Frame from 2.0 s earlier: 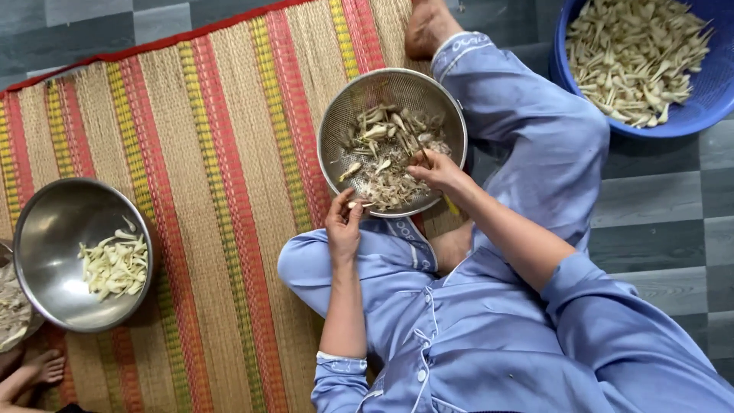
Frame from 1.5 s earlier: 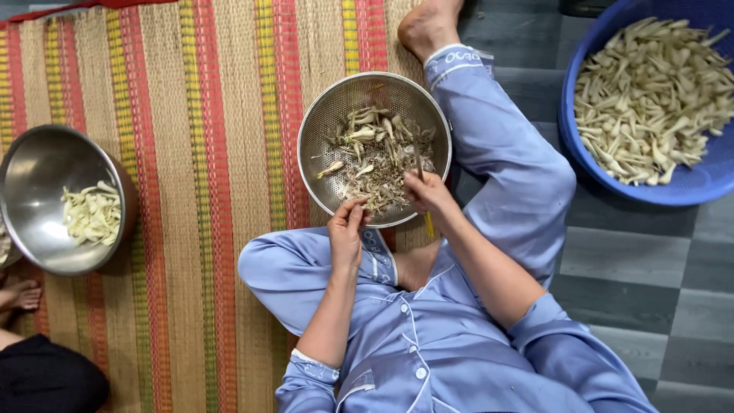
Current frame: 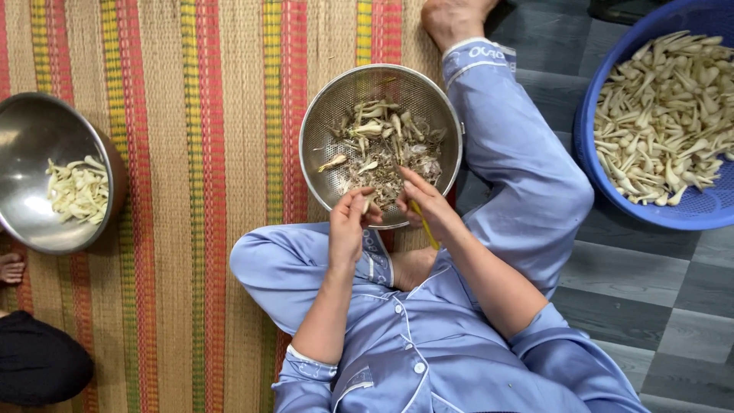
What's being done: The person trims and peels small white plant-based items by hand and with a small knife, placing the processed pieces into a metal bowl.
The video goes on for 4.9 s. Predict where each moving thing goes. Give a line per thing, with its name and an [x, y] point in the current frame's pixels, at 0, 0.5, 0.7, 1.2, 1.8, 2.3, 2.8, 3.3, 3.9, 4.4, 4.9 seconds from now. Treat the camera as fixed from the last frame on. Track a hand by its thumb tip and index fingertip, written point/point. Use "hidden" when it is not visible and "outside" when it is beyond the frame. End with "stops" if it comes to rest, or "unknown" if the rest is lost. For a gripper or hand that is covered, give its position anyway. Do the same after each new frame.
small knife with yellow handle: [413, 203] [368, 205] [389, 226] [417, 181] [422, 177] [421, 195] [410, 196] [414, 195] [407, 184] [402, 198] [409, 201]
small white bulb: [367, 204] [544, 129] hidden hidden hidden hidden hidden hidden hidden hidden hidden
left hand: [361, 196]/[371, 188] [509, 174]/[504, 105] [465, 163]/[463, 105] [364, 207]/[353, 180] [328, 268]/[339, 300] [370, 171]/[371, 157] [373, 172]/[372, 166] [373, 190]/[370, 174] [378, 199]/[378, 193] [385, 210]/[387, 208] [386, 207]/[381, 205]
right hand: [406, 183]/[399, 165] [402, 168]/[395, 164] [404, 166]/[400, 159] [417, 169]/[412, 153] [419, 169]/[414, 151] [413, 177]/[413, 159] [408, 170]/[406, 154] [401, 178]/[390, 164] [393, 191]/[406, 196] [382, 200]/[386, 194] [394, 202]/[392, 199]

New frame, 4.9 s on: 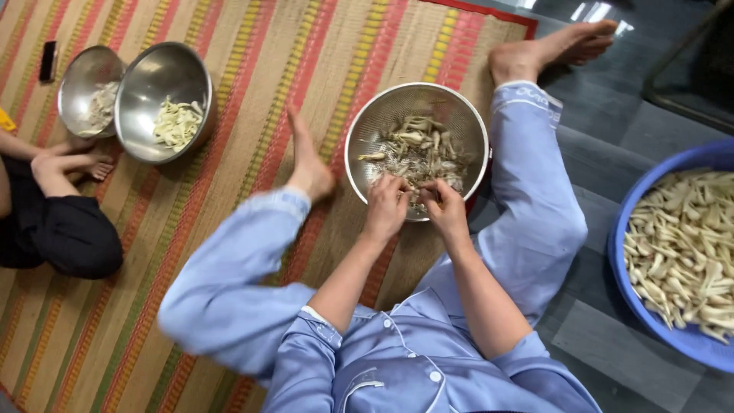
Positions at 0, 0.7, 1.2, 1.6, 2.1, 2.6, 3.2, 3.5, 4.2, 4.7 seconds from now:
small knife with yellow handle: [434, 195] [446, 188] [464, 185] [431, 180] [432, 172] [420, 179] stops
small white bulb: hidden [414, 182] [412, 174] [403, 182] [393, 183] [406, 184] stops
left hand: [413, 195]/[409, 191] [399, 185]/[399, 179] [409, 177]/[409, 173] [397, 185]/[398, 182] [387, 188]/[387, 186] [402, 189]/[399, 186] [406, 189]/[402, 185] [402, 188]/[398, 185] [410, 185]/[406, 181] [408, 186]/[404, 182]
right hand: [421, 192]/[419, 189] [430, 181]/[430, 181] [448, 173]/[450, 169] [415, 180]/[413, 178] [417, 168]/[416, 172] [411, 182]/[418, 188] stops

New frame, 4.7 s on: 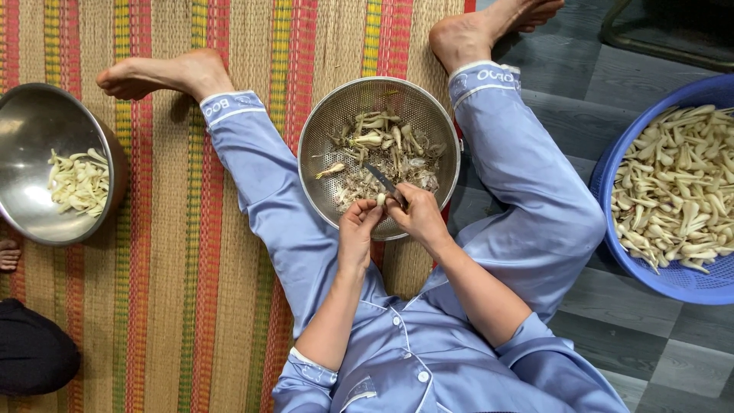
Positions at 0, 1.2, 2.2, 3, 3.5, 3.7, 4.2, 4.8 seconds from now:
small knife with yellow handle: [395, 192] [477, 170] [473, 159] [459, 192] [422, 200] [422, 202] [418, 205] [413, 209]
perforated steel colander: [378, 157] [378, 157] [338, 122] [377, 175] stops
small white bulb: [381, 200] [309, 174] hidden [357, 209] [390, 209] [392, 212] [390, 214] [387, 221]
left hand: [381, 205]/[376, 201] [310, 183]/[306, 178] [265, 179]/[263, 177] [360, 216]/[355, 213] [390, 214]/[388, 207] [394, 220]/[390, 210] [392, 224]/[386, 209] [387, 222]/[385, 221]
right hand: [389, 203]/[397, 207] [453, 176]/[480, 149] [454, 145]/[444, 160] [434, 185]/[431, 178] [390, 206]/[392, 196] [395, 204]/[395, 207] [396, 203]/[396, 214] [391, 215]/[392, 214]

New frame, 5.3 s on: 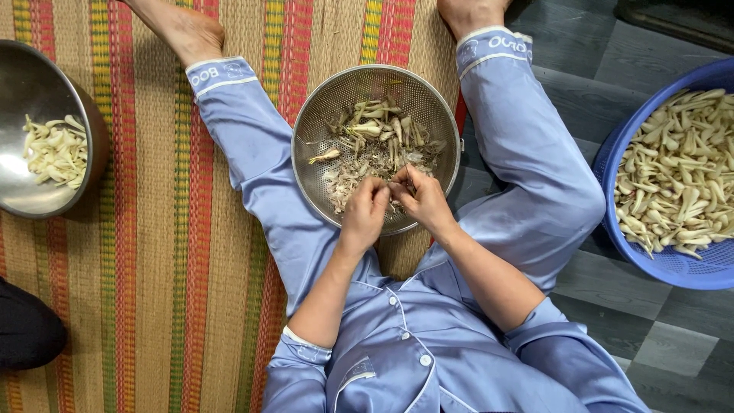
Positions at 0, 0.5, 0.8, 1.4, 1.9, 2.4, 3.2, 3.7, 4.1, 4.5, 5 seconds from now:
small white bulb: [388, 186] [389, 193] [390, 197] [391, 207] [386, 214] [391, 209] [410, 198] [408, 197] [407, 195] [387, 195] [378, 194]
left hand: [383, 190]/[387, 192] [389, 205]/[388, 204] [390, 207]/[389, 209] [390, 207]/[389, 211] [386, 211]/[385, 215] [358, 196]/[358, 197] [396, 202]/[393, 190] [394, 190]/[391, 189] [369, 180]/[363, 183] [359, 182]/[363, 179] [385, 201]/[382, 189]
right hand: [392, 187]/[393, 187] [396, 182]/[397, 183] [393, 186]/[396, 187] [388, 193]/[387, 187] [384, 194]/[381, 192] [389, 191]/[382, 189] [398, 183]/[397, 189] [395, 181]/[396, 188] [393, 180]/[393, 185] [394, 179]/[394, 179] [391, 183]/[392, 153]

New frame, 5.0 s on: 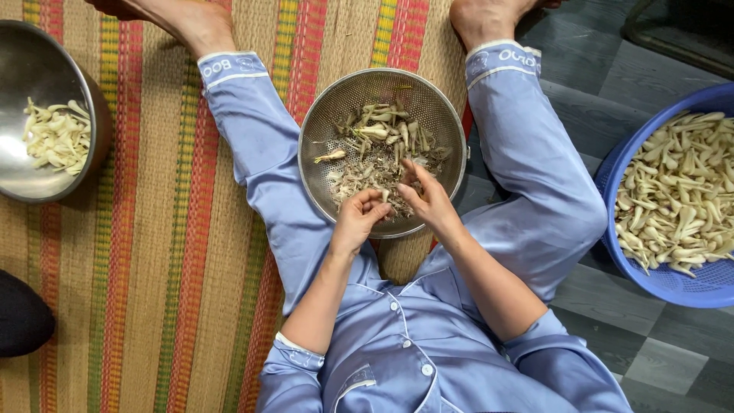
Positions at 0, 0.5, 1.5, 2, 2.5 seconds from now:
small knife with yellow handle: [417, 184] [398, 203] [393, 205] [391, 203] [387, 201]
left hand: [391, 204]/[389, 192] [381, 204]/[376, 190] [382, 204]/[377, 197] [382, 205]/[379, 201] [382, 211]/[380, 205]
right hand: [399, 186]/[401, 157] [401, 211]/[386, 185] [400, 211]/[383, 188] [395, 212]/[382, 192] [393, 210]/[386, 196]

